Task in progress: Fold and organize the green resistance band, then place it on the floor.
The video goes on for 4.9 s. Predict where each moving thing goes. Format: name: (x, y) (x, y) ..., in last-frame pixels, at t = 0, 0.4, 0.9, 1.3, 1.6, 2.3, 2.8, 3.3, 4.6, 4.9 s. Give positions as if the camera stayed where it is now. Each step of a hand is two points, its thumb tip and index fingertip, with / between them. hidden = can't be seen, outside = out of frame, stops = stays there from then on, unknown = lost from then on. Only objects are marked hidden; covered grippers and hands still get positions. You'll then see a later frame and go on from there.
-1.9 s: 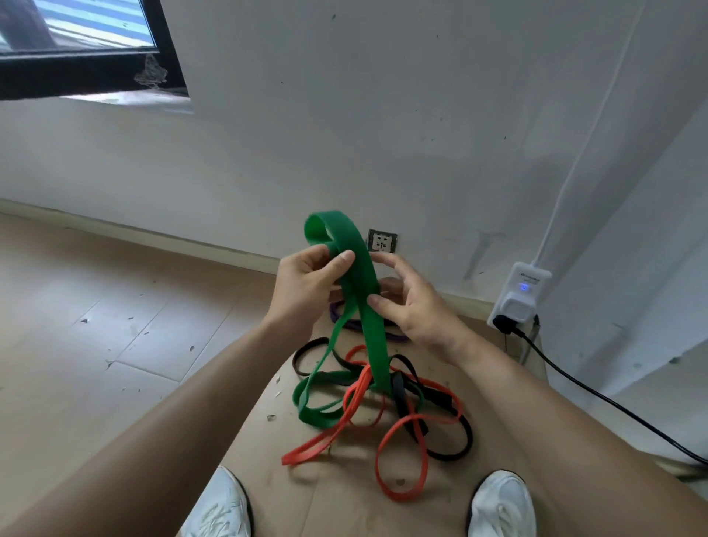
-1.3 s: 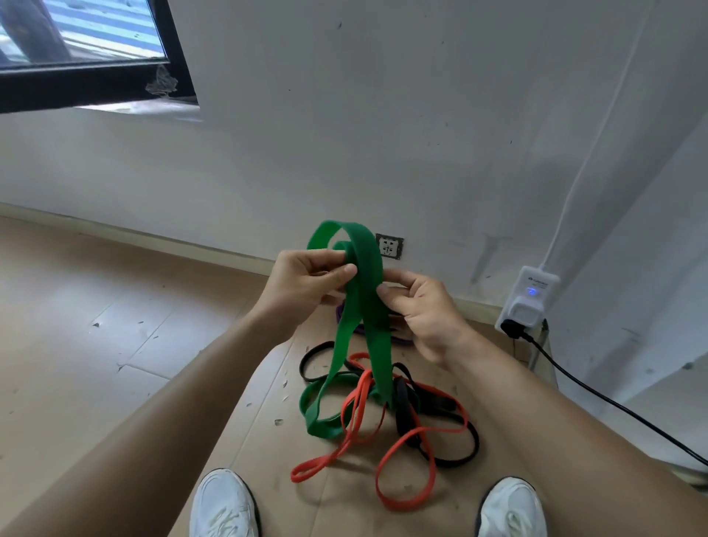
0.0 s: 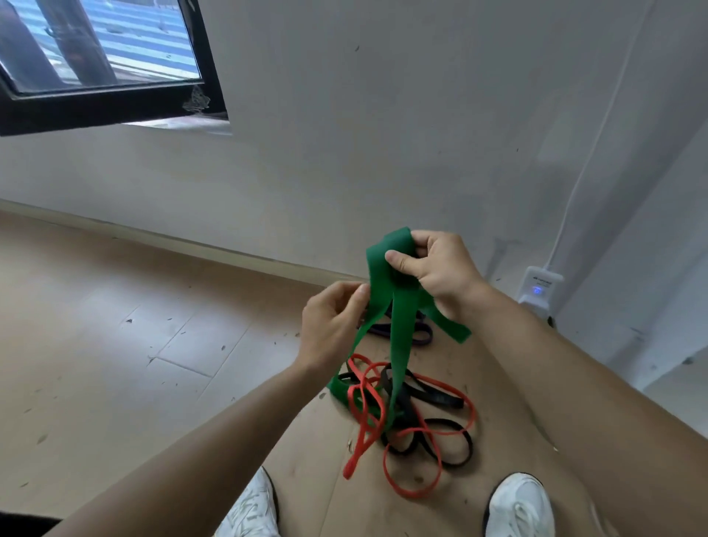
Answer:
green resistance band: (395, 293) (381, 307) (376, 313) (350, 280) (365, 270) (386, 227) (356, 259) (358, 217) (362, 218) (389, 221)
left hand: (364, 288)/(371, 290) (367, 287)/(373, 281) (372, 281)/(384, 275) (358, 231)/(374, 233) (387, 245)/(375, 227) (381, 248)/(373, 243) (374, 189)/(377, 145) (345, 247)/(361, 233) (367, 239)/(371, 215) (367, 285)/(364, 274)
right hand: (389, 256)/(386, 250) (392, 293)/(367, 278) (397, 263)/(411, 273) (377, 252)/(362, 228) (375, 211)/(374, 198) (445, 237)/(443, 223) (401, 179)/(390, 168) (423, 182)/(412, 178) (387, 261)/(378, 228) (407, 226)/(401, 209)

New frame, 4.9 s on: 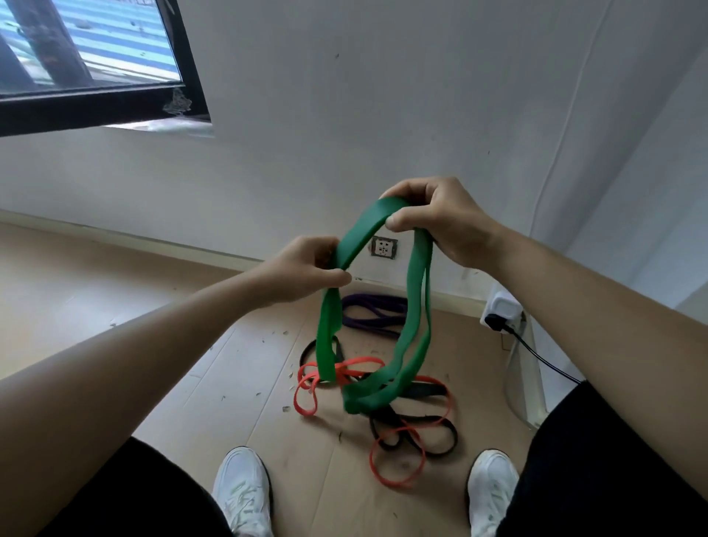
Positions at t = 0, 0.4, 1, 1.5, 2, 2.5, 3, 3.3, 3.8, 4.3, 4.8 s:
green resistance band: (371, 221) (363, 216) (394, 190) (363, 219) (390, 287) (310, 299) (297, 310) (288, 312) (303, 325) (298, 375) (316, 368)
red-orange resistance band: (365, 410) (365, 410) (365, 410) (365, 410) (365, 410) (365, 410) (308, 355) (306, 356) (316, 378) (371, 378) (354, 434)
left hand: (352, 281)/(349, 271) (333, 232)/(340, 226) (343, 278)/(346, 267) (332, 254)/(337, 239) (356, 271)/(353, 267) (328, 254)/(323, 259) (294, 251)/(283, 263) (282, 244)/(274, 259) (280, 299)/(275, 299) (270, 355)/(260, 351) (275, 339)/(270, 336)
right hand: (387, 226)/(381, 211) (393, 275)/(390, 254) (396, 202)/(403, 192) (397, 260)/(393, 235) (376, 226)/(372, 214) (337, 327)/(350, 332) (304, 371)/(318, 353) (296, 374)/(313, 360) (317, 361)/(327, 366) (404, 362)/(404, 367) (374, 464)/(377, 457)

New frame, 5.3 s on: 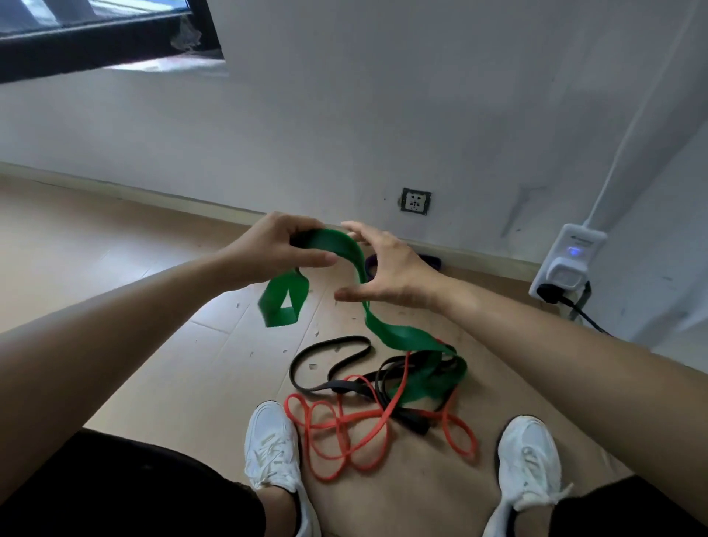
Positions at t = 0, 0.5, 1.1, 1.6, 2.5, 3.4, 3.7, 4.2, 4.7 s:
green resistance band: (360, 271) (420, 191) (437, 237) (463, 222) (474, 173) (445, 227) (431, 193) (437, 57) (426, 213)
left hand: (335, 258)/(332, 251) (349, 206)/(348, 202) (380, 201)/(399, 193) (368, 235)/(369, 232) (324, 192)/(330, 190) (414, 143)/(415, 135) (334, 84)/(341, 76) (299, 162)/(303, 148) (384, 146)/(399, 145)
right hand: (334, 296)/(339, 233) (387, 149)/(391, 144) (405, 215)/(403, 190) (430, 147)/(428, 156) (461, 180)/(456, 181) (438, 210)/(429, 182) (426, 224)/(422, 212) (447, 69)/(444, 57) (395, 118)/(394, 93)

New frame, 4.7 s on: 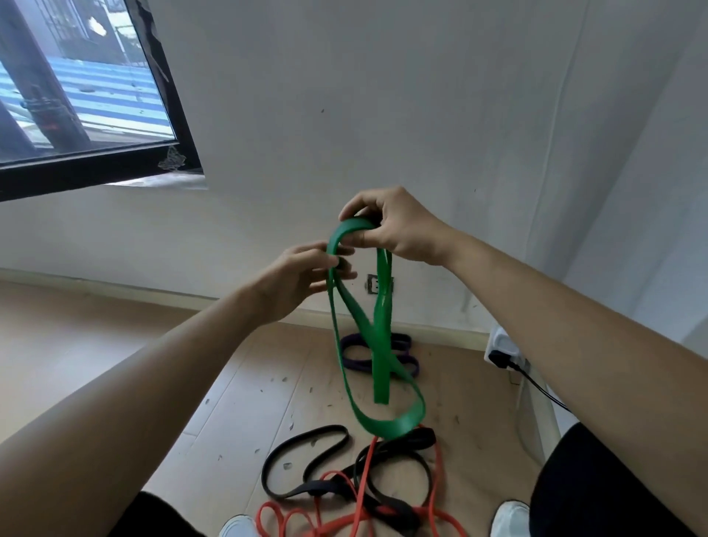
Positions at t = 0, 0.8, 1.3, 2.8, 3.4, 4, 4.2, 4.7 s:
green resistance band: (378, 316) (335, 219) (345, 322) (334, 302) (332, 275) (358, 323) (350, 338) (345, 329)
left hand: (337, 266)/(352, 258) (324, 251)/(325, 244) (345, 253)/(333, 243) (288, 195)/(294, 198) (203, 265)/(211, 256) (341, 315)/(339, 276) (362, 325)/(357, 286) (340, 296)/(337, 278)
right hand: (345, 242)/(344, 222) (348, 236)/(343, 224) (338, 243)/(342, 216) (318, 332)/(313, 310) (348, 294)/(347, 276) (354, 306)/(348, 271) (354, 311)/(344, 267) (337, 290)/(330, 296)

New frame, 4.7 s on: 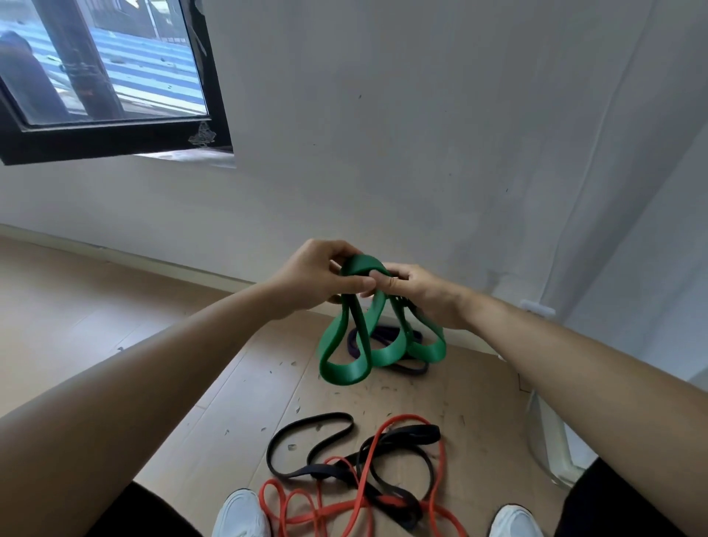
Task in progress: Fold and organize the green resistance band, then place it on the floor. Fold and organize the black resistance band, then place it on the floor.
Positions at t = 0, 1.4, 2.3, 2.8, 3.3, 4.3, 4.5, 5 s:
green resistance band: (371, 316) (352, 309) (362, 286) (367, 308) (358, 357) (377, 377) (374, 376) (389, 382)
black resistance band: (360, 463) (360, 463) (360, 463) (360, 463) (360, 463) (360, 463) (360, 463) (372, 457)
left hand: (370, 282)/(367, 264) (346, 264)/(349, 253) (341, 229)/(339, 223) (325, 263)/(326, 261) (324, 346)/(324, 345) (349, 372)/(343, 368) (350, 379)/(342, 371) (373, 455)/(359, 446)
right hand: (367, 276)/(357, 282) (367, 276)/(370, 255) (324, 305)/(353, 268) (368, 336)/(372, 294) (376, 369)/(372, 355) (390, 395)/(388, 358) (391, 408)/(389, 360) (399, 455)/(386, 427)

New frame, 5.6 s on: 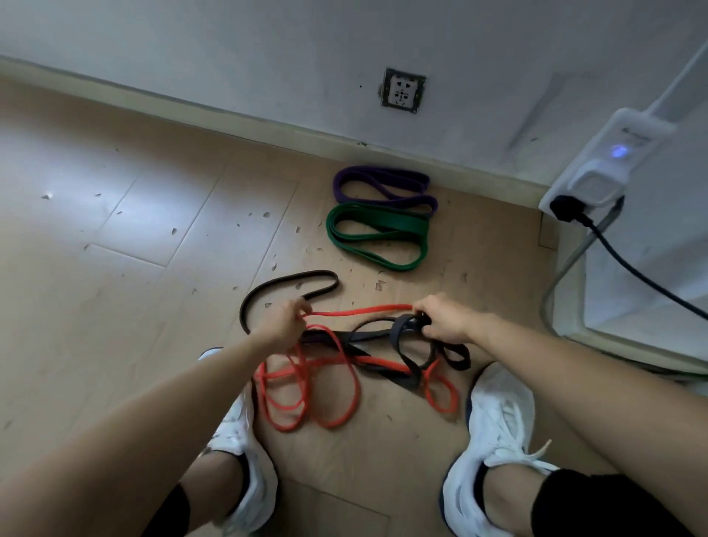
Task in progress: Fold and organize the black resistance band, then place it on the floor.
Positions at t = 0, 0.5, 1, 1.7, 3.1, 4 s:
black resistance band: (382, 338) (385, 306) (399, 220) (327, 68) outside outside
red-orange resistance band: (332, 365) outside stops
left hand: (296, 320)/(308, 312) (339, 284)/(343, 275) (398, 296)/(392, 278) outside outside outside
right hand: (426, 329)/(422, 329) (416, 253)/(402, 241) outside (417, 9)/outside (350, 4)/outside (466, 141)/(457, 132)

